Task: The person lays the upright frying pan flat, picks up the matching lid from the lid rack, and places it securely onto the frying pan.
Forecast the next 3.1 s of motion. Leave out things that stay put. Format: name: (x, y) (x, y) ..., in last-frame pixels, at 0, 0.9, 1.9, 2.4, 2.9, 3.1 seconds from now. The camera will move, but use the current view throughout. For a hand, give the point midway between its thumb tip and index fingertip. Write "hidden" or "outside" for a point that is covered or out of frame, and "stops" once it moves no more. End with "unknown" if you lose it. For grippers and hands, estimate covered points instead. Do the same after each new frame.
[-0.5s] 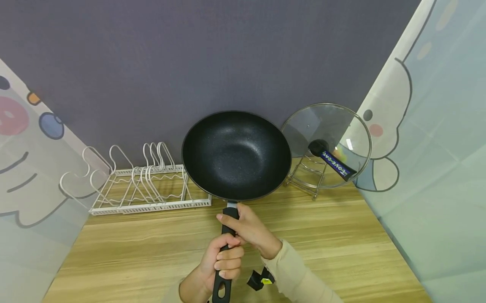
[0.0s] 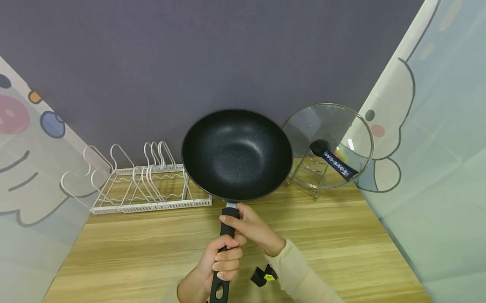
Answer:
black frying pan: (237, 159) (239, 162) (241, 165) (244, 168) stops
left hand: (231, 250) (229, 253) (224, 258) (224, 262) stops
right hand: (223, 224) (259, 219) (301, 168) (304, 151) (301, 141) (297, 138)

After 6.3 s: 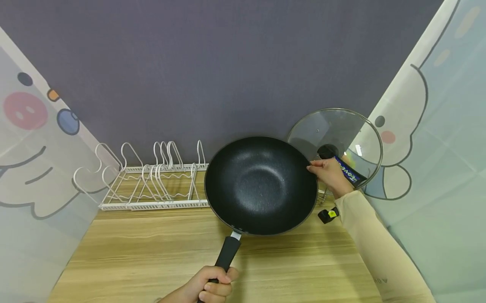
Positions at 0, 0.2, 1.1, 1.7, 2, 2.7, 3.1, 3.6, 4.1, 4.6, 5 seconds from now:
black frying pan: (260, 189) (260, 190) (264, 204) (267, 213) (269, 218) (267, 229) (268, 233) (266, 237) (263, 238) stops
left hand: (221, 290) (221, 290) (209, 292) (199, 294) (192, 293) (190, 287) (187, 284) (184, 280) (179, 277) (180, 269) (181, 268)
right hand: (310, 166) (311, 169) (319, 191) (323, 210) (325, 221) (325, 241) (322, 248) (321, 257) (315, 259) stops

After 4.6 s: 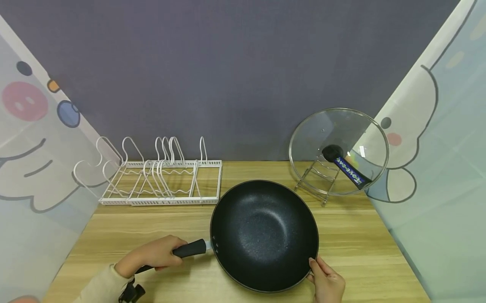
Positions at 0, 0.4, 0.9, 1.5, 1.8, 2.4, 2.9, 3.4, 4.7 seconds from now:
left hand: (179, 268) (180, 266) (179, 267) (179, 266) (178, 266) (177, 259) (174, 246) (178, 240) (215, 232)
right hand: (314, 262) (314, 262) (313, 263) (314, 262) (315, 258) (321, 252) (332, 245) (342, 240) (344, 231)

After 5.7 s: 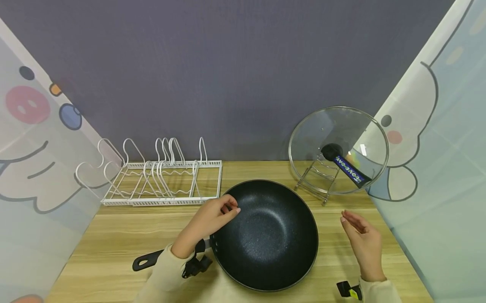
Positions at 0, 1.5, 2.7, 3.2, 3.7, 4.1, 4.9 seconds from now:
left hand: (238, 213) (263, 192) (279, 183) (284, 178) (288, 176) (291, 173) (296, 172)
right hand: (349, 218) (359, 190) (361, 168) (356, 168) (354, 167) (354, 169) (356, 172)

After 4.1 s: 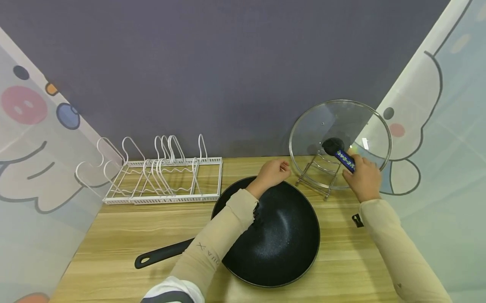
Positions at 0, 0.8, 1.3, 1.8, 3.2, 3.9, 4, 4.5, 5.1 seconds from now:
left hand: (291, 169) (297, 167) (299, 168) (301, 169) (311, 168) stops

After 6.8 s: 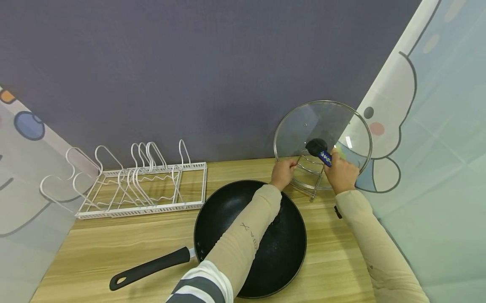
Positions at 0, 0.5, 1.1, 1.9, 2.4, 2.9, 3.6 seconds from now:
glass lid with blue handle: (323, 145) (324, 145) (324, 145) (326, 143) (326, 139) (330, 136) (332, 134)
right hand: (335, 157) (336, 157) (339, 161) (341, 159) (342, 156) (347, 153) (349, 151)

